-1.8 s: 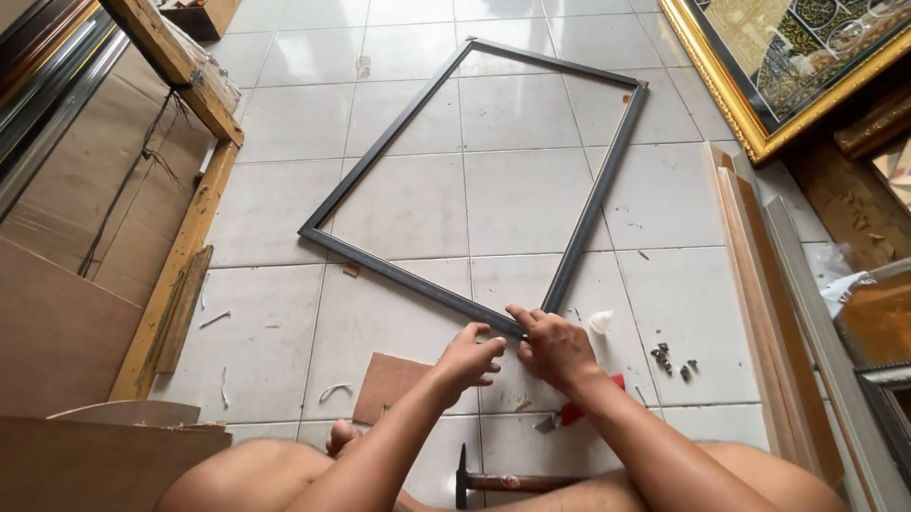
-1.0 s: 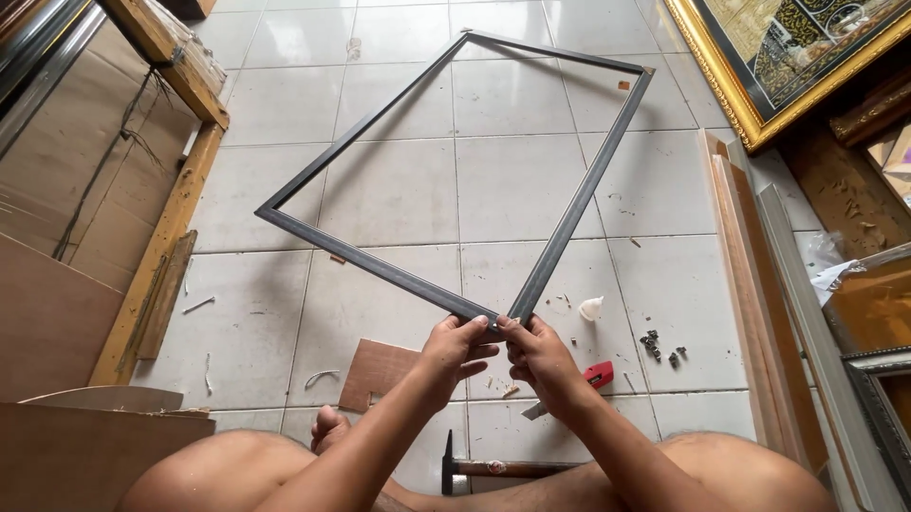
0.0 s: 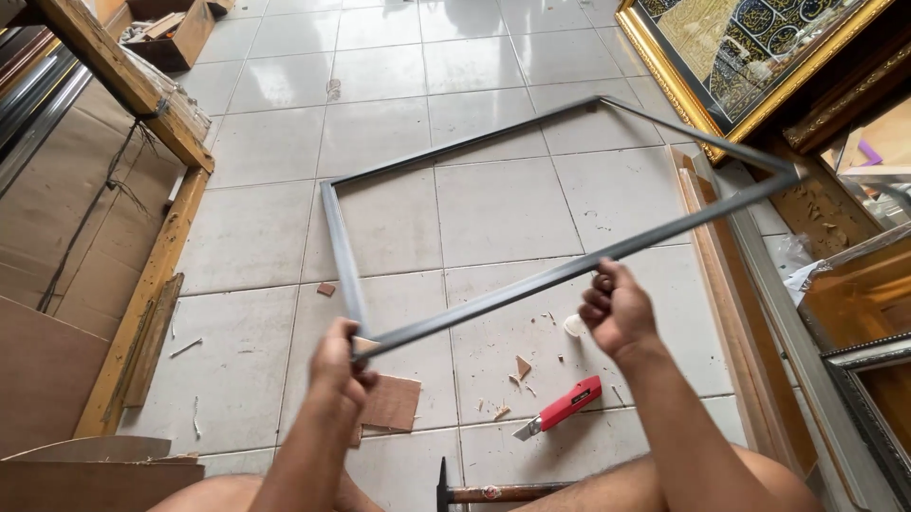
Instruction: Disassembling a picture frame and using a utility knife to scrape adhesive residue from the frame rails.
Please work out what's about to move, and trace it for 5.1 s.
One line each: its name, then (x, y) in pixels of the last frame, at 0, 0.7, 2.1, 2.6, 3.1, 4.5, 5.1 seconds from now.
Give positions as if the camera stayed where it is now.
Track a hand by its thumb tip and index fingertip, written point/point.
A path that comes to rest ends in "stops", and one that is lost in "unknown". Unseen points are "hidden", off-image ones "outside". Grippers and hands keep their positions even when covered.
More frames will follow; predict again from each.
dark gray picture frame: (534, 213) (485, 218) (506, 219) (442, 220) (427, 193) (491, 217) (410, 201)
left hand: (360, 324)/(355, 337) (389, 291)/(381, 289) (367, 300)/(392, 288) (428, 314)/(457, 302) (362, 279)/(391, 277) (426, 289)/(445, 276) (411, 287)/(390, 264)
right hand: (600, 261)/(607, 275) (568, 277)/(548, 281) (638, 268)/(618, 265) (543, 291)/(520, 284) (559, 289)/(544, 292) (519, 280)/(498, 275) (599, 298)/(588, 299)

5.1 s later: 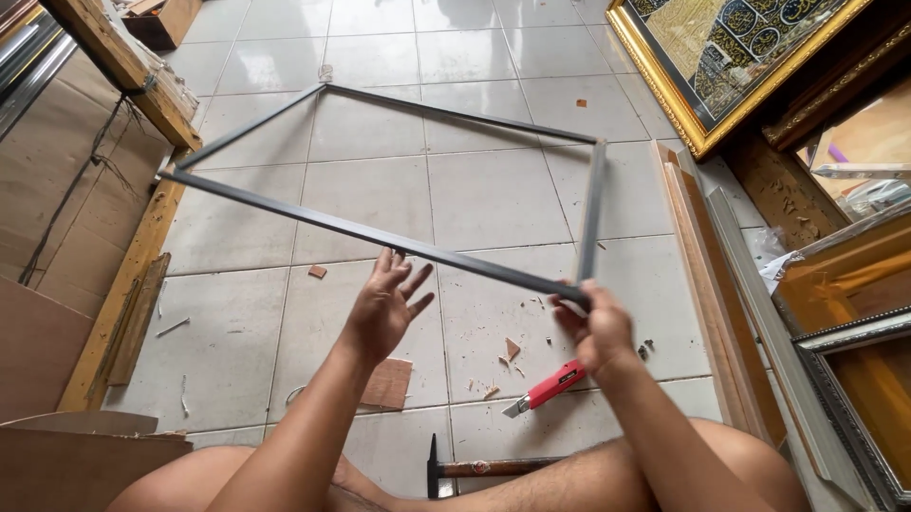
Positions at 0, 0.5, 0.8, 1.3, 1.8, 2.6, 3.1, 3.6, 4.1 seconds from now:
red utility knife: (549, 387) (549, 387) (549, 387) (549, 387) (516, 380) (496, 376) (496, 379) stops
small plywood triangle: (512, 348) (511, 353) (510, 356) (487, 368) (462, 371) (466, 356) stops
left hand: (409, 265)/(387, 245) (449, 312)/(425, 296) (461, 343)/(438, 316) (487, 360)/(496, 373) (462, 368)/(473, 378) (463, 356)/(471, 365) stops
right hand: (589, 282)/(578, 283) (491, 327)/(493, 321) (512, 355)/(520, 340) (490, 372)/(487, 359) (513, 394)/(512, 383) (491, 375)/(507, 395) (493, 375)/(507, 398) (489, 370)/(503, 397) (497, 379)/(514, 403)

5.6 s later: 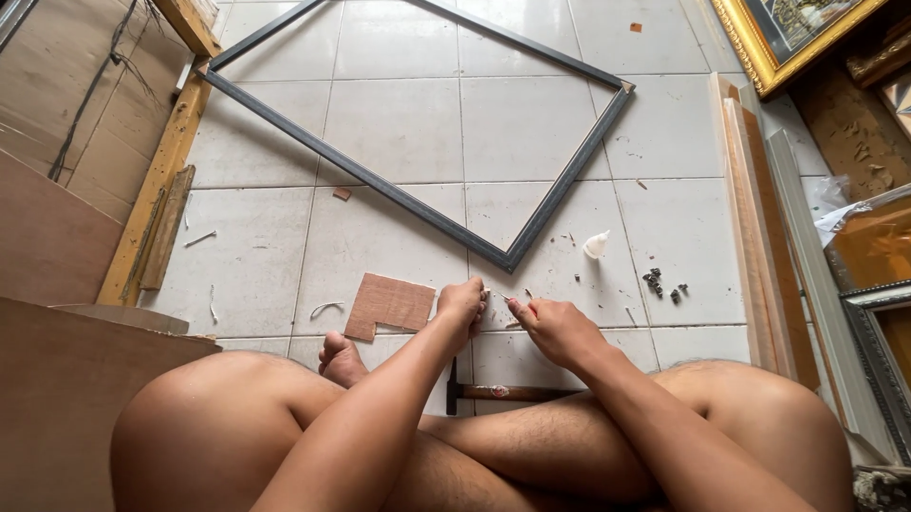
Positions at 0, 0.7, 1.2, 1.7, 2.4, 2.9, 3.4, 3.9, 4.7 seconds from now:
red utility knife: (518, 307) (514, 302) (511, 300) (518, 313) (565, 329) stops
small plywood triangle: (485, 293) (487, 294) (487, 296) (488, 297) (513, 267) (531, 264) (524, 256) (532, 265) (508, 265)
left hand: (483, 290)/(485, 298) (483, 291)/(489, 300) (484, 294)/(490, 303) (483, 294)/(492, 303) (507, 263)/(514, 284) (530, 263)/(531, 286) (517, 252)/(522, 275) (534, 260)/(536, 283) (505, 265)/(505, 264)
right hand: (512, 298)/(534, 336) (512, 307)/(529, 336) (504, 304)/(519, 334) (509, 310)/(531, 334) (532, 301)/(540, 291) (536, 268)/(540, 268) (534, 244)/(542, 261) (534, 251)/(539, 265) (521, 316)/(541, 305)

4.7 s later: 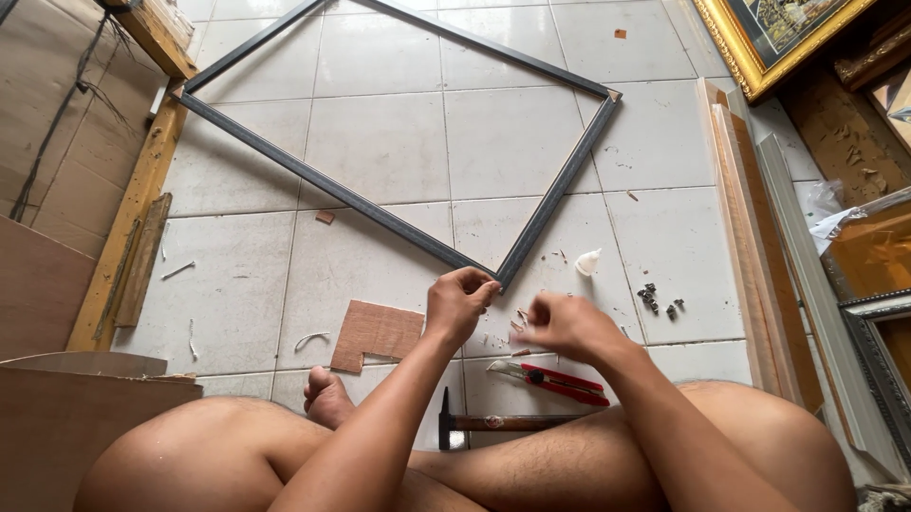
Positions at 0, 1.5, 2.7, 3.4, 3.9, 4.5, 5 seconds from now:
red utility knife: (554, 381) (515, 331) (558, 391) stops
small white glue bottle: (587, 263) (587, 263) (587, 263) (587, 263) (587, 263) (567, 295) (544, 304)
small plywood triangle: (498, 287) (467, 294) (523, 284) (523, 291) (522, 294) hidden hidden
left hand: (496, 286)/(496, 285) (468, 299)/(465, 294) (502, 324)/(505, 282) (503, 322)/(517, 290) (493, 302)/(509, 276) (524, 336)/(530, 316) (495, 316)/(487, 270)
right hand: (513, 340)/(533, 327) (522, 338)/(532, 332) (530, 278)/(525, 269) (531, 288)/(527, 280) (602, 289)/(635, 257) (557, 309)/(564, 298) (538, 318)/(543, 315)

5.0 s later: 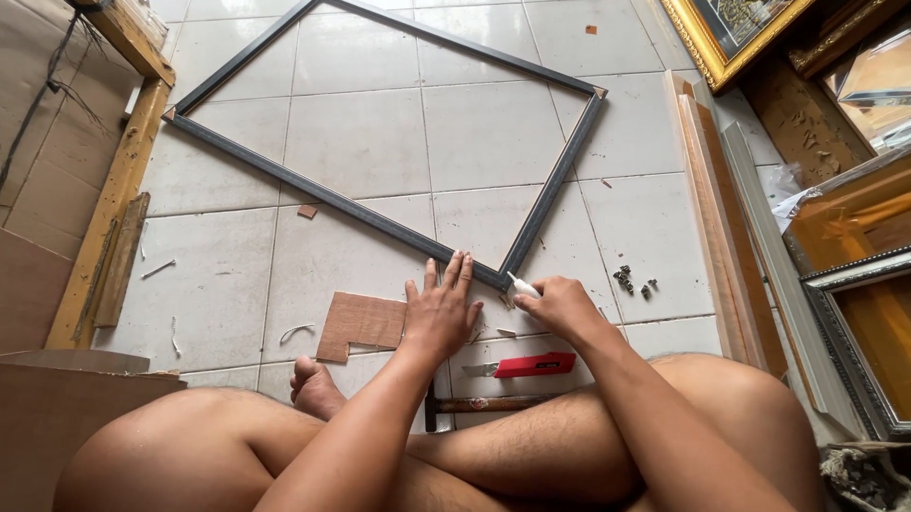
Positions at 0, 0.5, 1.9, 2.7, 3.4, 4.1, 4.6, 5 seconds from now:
small white glue bottle: (524, 289) (523, 287) (511, 291) (559, 259) stops
small plywood triangle: hidden hidden hidden (467, 265) (504, 281) stops
left hand: (478, 304)/(469, 260) (486, 301)/(470, 260) (475, 300)/(468, 263) (457, 270)/(468, 270) (492, 287)/(500, 273) (484, 278)/(492, 261) (477, 296)/(488, 275) (477, 300)/(489, 279)
right hand: (519, 303)/(525, 301) (515, 293)/(524, 298) (503, 294)/(513, 298) (553, 267)/(554, 250) (507, 290)/(507, 271) stops

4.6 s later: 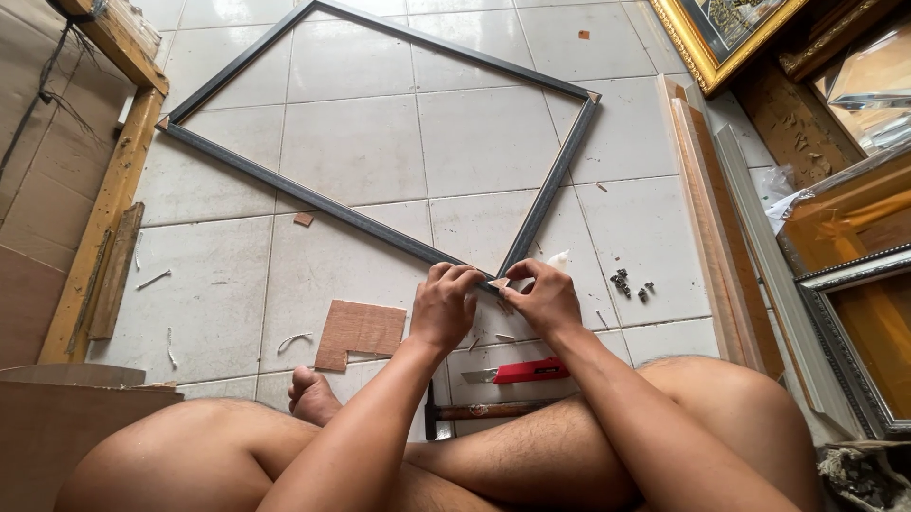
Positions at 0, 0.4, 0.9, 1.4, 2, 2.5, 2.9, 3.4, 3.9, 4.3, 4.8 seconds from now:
dark gray picture frame: (387, 135) (387, 135) (387, 135) (387, 135) (387, 135) (387, 135) (387, 135) (387, 135) (387, 135) (388, 141) (398, 108)
left hand: (472, 300)/(483, 279) (472, 305)/(484, 283) (472, 304)/(485, 280) (469, 304)/(493, 282) (467, 306)/(493, 287) (468, 310)/(493, 290) (472, 309)/(492, 281) (472, 309)/(496, 277) (474, 301)/(487, 263) (463, 292)/(460, 267) (483, 256)/(469, 218)
right hand: (502, 293)/(507, 276) (501, 297)/(504, 278) (501, 298)/(505, 278) (515, 290)/(505, 280) (515, 293)/(501, 285) (512, 297)/(502, 291) (522, 289)/(511, 272) (524, 285)/(510, 268) (516, 291)/(501, 274) (509, 275)/(508, 295) (524, 234)/(509, 242)

